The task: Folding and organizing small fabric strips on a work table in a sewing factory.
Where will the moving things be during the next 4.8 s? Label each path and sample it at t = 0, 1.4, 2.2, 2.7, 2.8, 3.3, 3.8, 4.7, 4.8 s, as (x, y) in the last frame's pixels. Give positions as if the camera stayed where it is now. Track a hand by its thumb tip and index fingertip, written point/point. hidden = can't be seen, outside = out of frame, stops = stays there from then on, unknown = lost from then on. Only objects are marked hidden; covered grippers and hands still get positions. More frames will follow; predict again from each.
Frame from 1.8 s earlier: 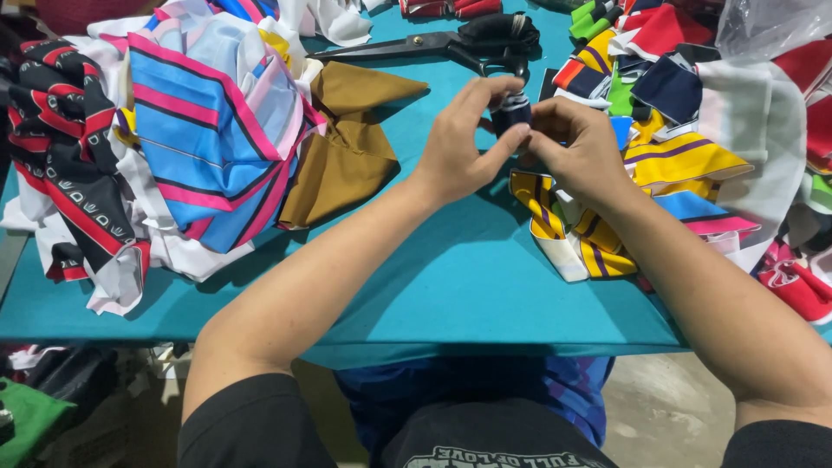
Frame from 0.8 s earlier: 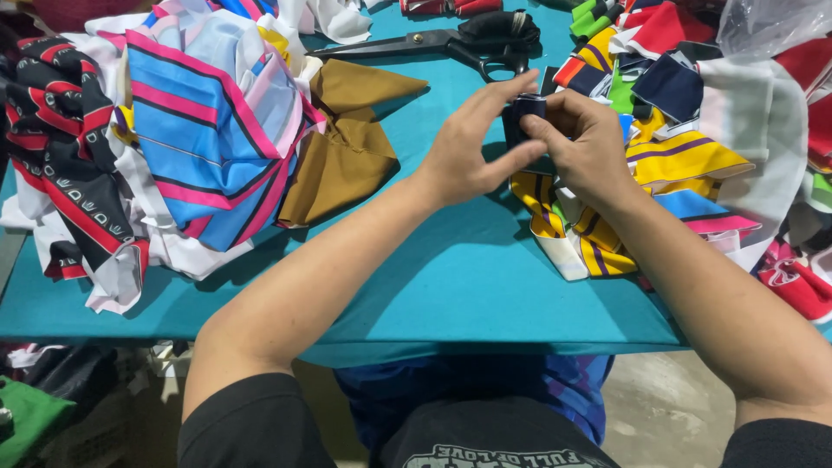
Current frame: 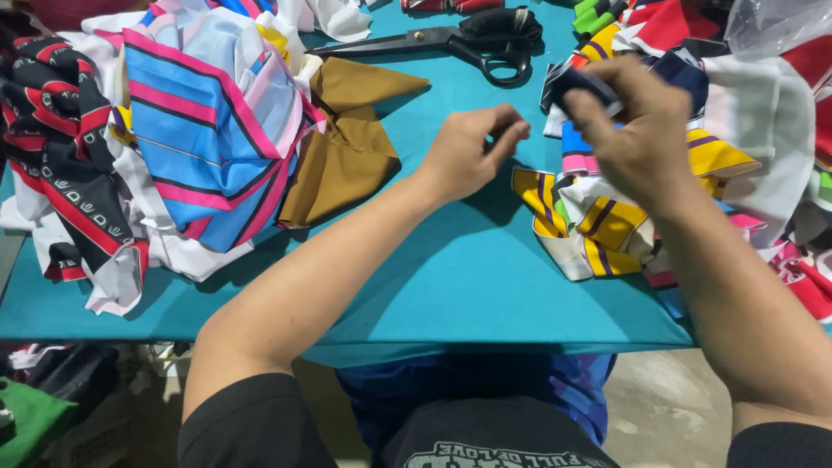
folded navy fabric strip: (581, 90) outside hidden hidden hidden hidden hidden hidden hidden
long yellow fabric strip with purple stripe and white back: (547, 214) (547, 214) (551, 213) (552, 204) (547, 187) (528, 136) (523, 135) (510, 110) (518, 127)
left hand: (526, 128)/(525, 134) (534, 174)/(532, 164) (539, 174)/(532, 167) (522, 168)/(531, 154) (530, 144)/(526, 139) (509, 112)/(516, 102) (487, 99)/(492, 63) (462, 95)/(467, 100) (486, 107)/(486, 107)
right hand: (570, 98)/(577, 79) (804, 57)/(827, 47) (702, 43)/(695, 53) (552, 119)/(581, 120) (550, 113)/(583, 142) (516, 162)/(511, 152) (526, 153)/(527, 152) (540, 127)/(557, 119) (554, 124)/(567, 119)

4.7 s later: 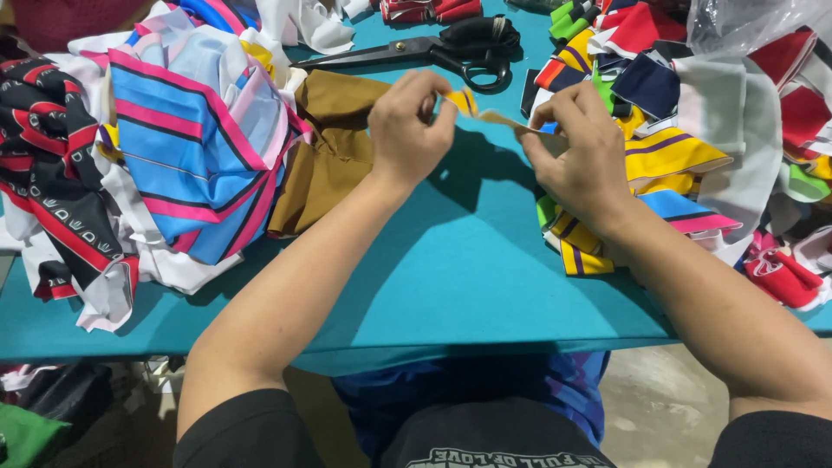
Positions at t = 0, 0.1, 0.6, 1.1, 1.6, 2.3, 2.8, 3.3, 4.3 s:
long yellow fabric strip with purple stripe and white back: (487, 114) (496, 130) (483, 120) (545, 126) (520, 148) (514, 161) (480, 154) (526, 116) (489, 167)
left hand: (441, 101)/(446, 106) (464, 112)/(464, 111) (476, 108)/(482, 109) (517, 186)/(499, 192) (513, 146)/(510, 102) (511, 132)/(518, 138) (433, 126)/(414, 134) (405, 163)/(426, 139) (456, 139)/(474, 136)
right hand: (519, 130)/(534, 122) (532, 126)/(544, 121) (518, 142)/(520, 135) (569, 101)/(568, 92) (537, 138)/(532, 118) (525, 132)/(523, 121) (510, 144)/(497, 139) (633, 36)/(615, 42) (482, 141)/(474, 132)

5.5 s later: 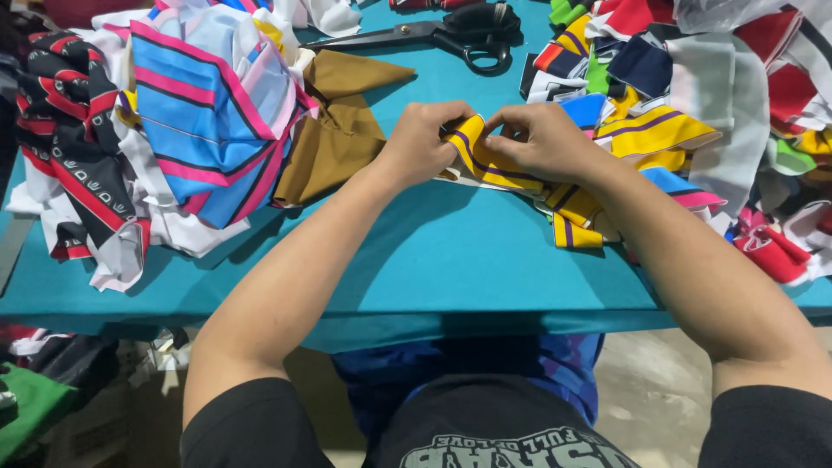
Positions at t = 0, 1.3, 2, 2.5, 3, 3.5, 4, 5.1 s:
long yellow fabric strip with purple stripe and white back: (487, 156) (477, 126) (450, 101) (487, 143) (462, 144) (474, 156) (469, 158) (471, 129)
left hand: (458, 128)/(479, 128) (450, 103)/(459, 109) (395, 74)/(406, 68) (473, 150)/(485, 64) (435, 117)/(438, 124) (464, 156)/(485, 138) (473, 152)/(475, 151) (455, 110)/(453, 120)
right hand: (486, 137)/(480, 131) (473, 147)/(474, 105) (500, 130)/(500, 130) (492, 146)/(483, 155) (490, 151)/(486, 149) (502, 120)/(501, 86) (531, 146)/(515, 113) (512, 141)/(509, 132)

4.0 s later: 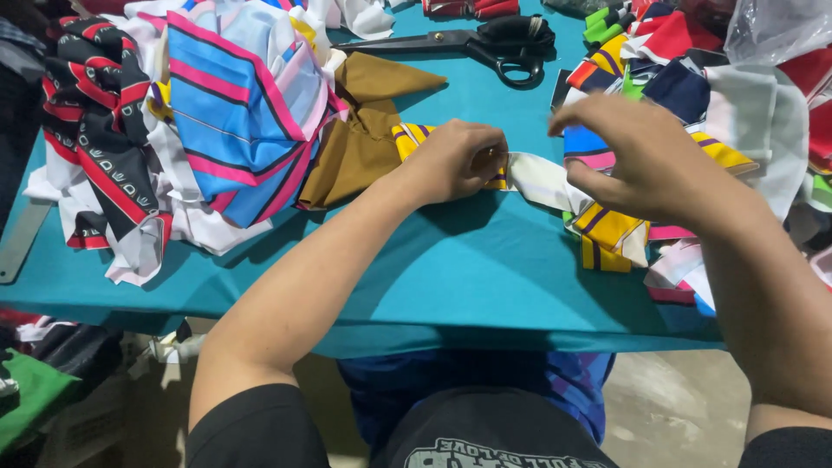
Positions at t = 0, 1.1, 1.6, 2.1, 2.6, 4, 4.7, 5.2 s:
long yellow fabric strip with purple stripe and white back: (497, 172) (503, 144) (504, 137) (491, 131) (481, 133) (515, 143) (503, 161) (502, 162)
left hand: (501, 166)/(503, 165) (489, 123)/(486, 134) (472, 120)/(476, 126) (459, 98)/(469, 83) (516, 175)/(523, 180) (499, 129)/(495, 136) (527, 153)/(524, 139) (523, 164)/(520, 132)
right hand: (567, 165)/(552, 131) (541, 158)/(540, 148) (555, 146)/(564, 141) (554, 145)/(548, 136) (542, 158)/(527, 131) (553, 119)/(560, 112) (526, 163)/(513, 156) (523, 162)/(513, 164)

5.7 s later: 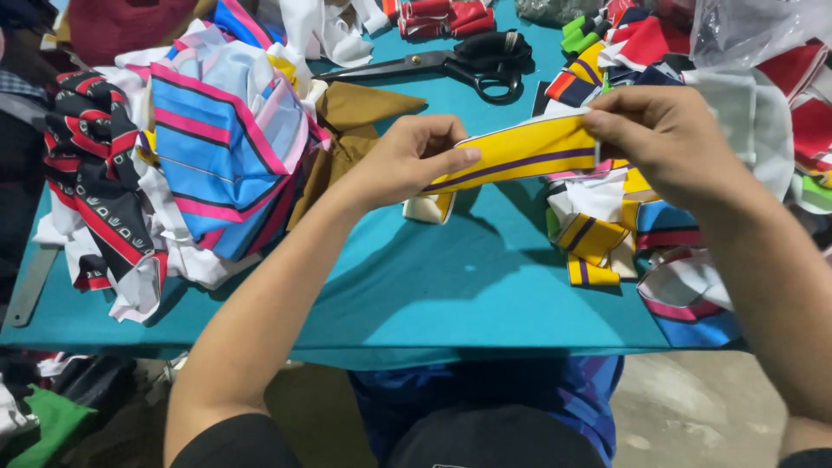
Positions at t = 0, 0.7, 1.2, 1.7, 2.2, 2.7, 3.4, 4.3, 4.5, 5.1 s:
long yellow fabric strip with purple stripe and white back: (516, 152) (515, 199) (536, 209) (529, 199) (515, 188) (517, 186) (512, 189) (513, 194) (516, 182) (537, 192)
left hand: (477, 157)/(468, 166) (391, 212)/(394, 194) (384, 225)/(402, 193) (367, 177)/(365, 175) (344, 168)/(331, 187) (352, 184)/(353, 194) (342, 184)/(358, 164) (352, 176)/(352, 132) (341, 177)/(349, 178) (361, 179)/(371, 165)
right hand: (586, 122)/(573, 125) (672, 172)/(665, 179) (697, 195)/(688, 190) (687, 198)/(680, 194) (686, 197)/(677, 192) (690, 191)/(683, 188) (694, 197)/(676, 194) (680, 197)/(685, 189) (682, 195)/(685, 189) (699, 198)/(696, 188)

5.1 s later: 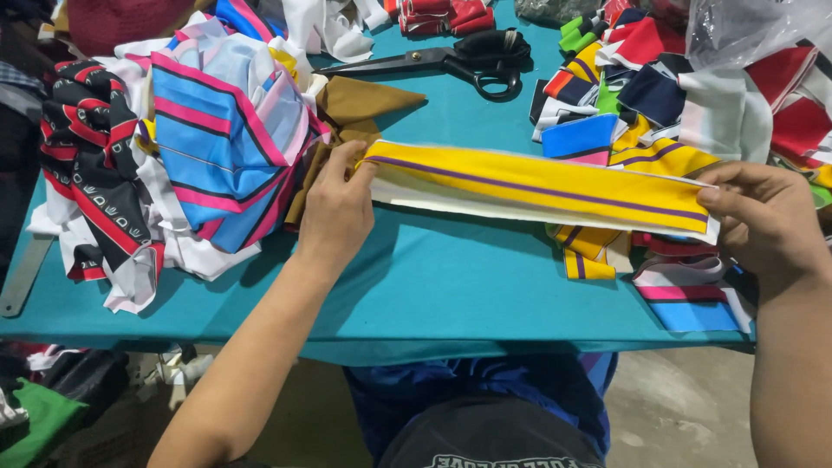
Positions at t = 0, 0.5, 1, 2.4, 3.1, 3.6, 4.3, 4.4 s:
long yellow fabric strip with purple stripe and white back: (538, 187) (537, 180) (569, 167) (477, 180) (491, 176) stops
left hand: (364, 172)/(374, 159) (353, 171)/(383, 158) (410, 224)/(414, 193) (421, 173)/(434, 154) (439, 174)/(439, 160) (431, 171)/(437, 165) (427, 168)/(439, 157) (428, 166)/(439, 155)
right hand: (697, 195)/(694, 185) (700, 170)/(702, 161) (739, 114)/(736, 107) (459, 141)/(452, 128) (559, 124)/(553, 100) (556, 141)/(572, 153) (546, 151)/(557, 152) (548, 149)/(557, 149)

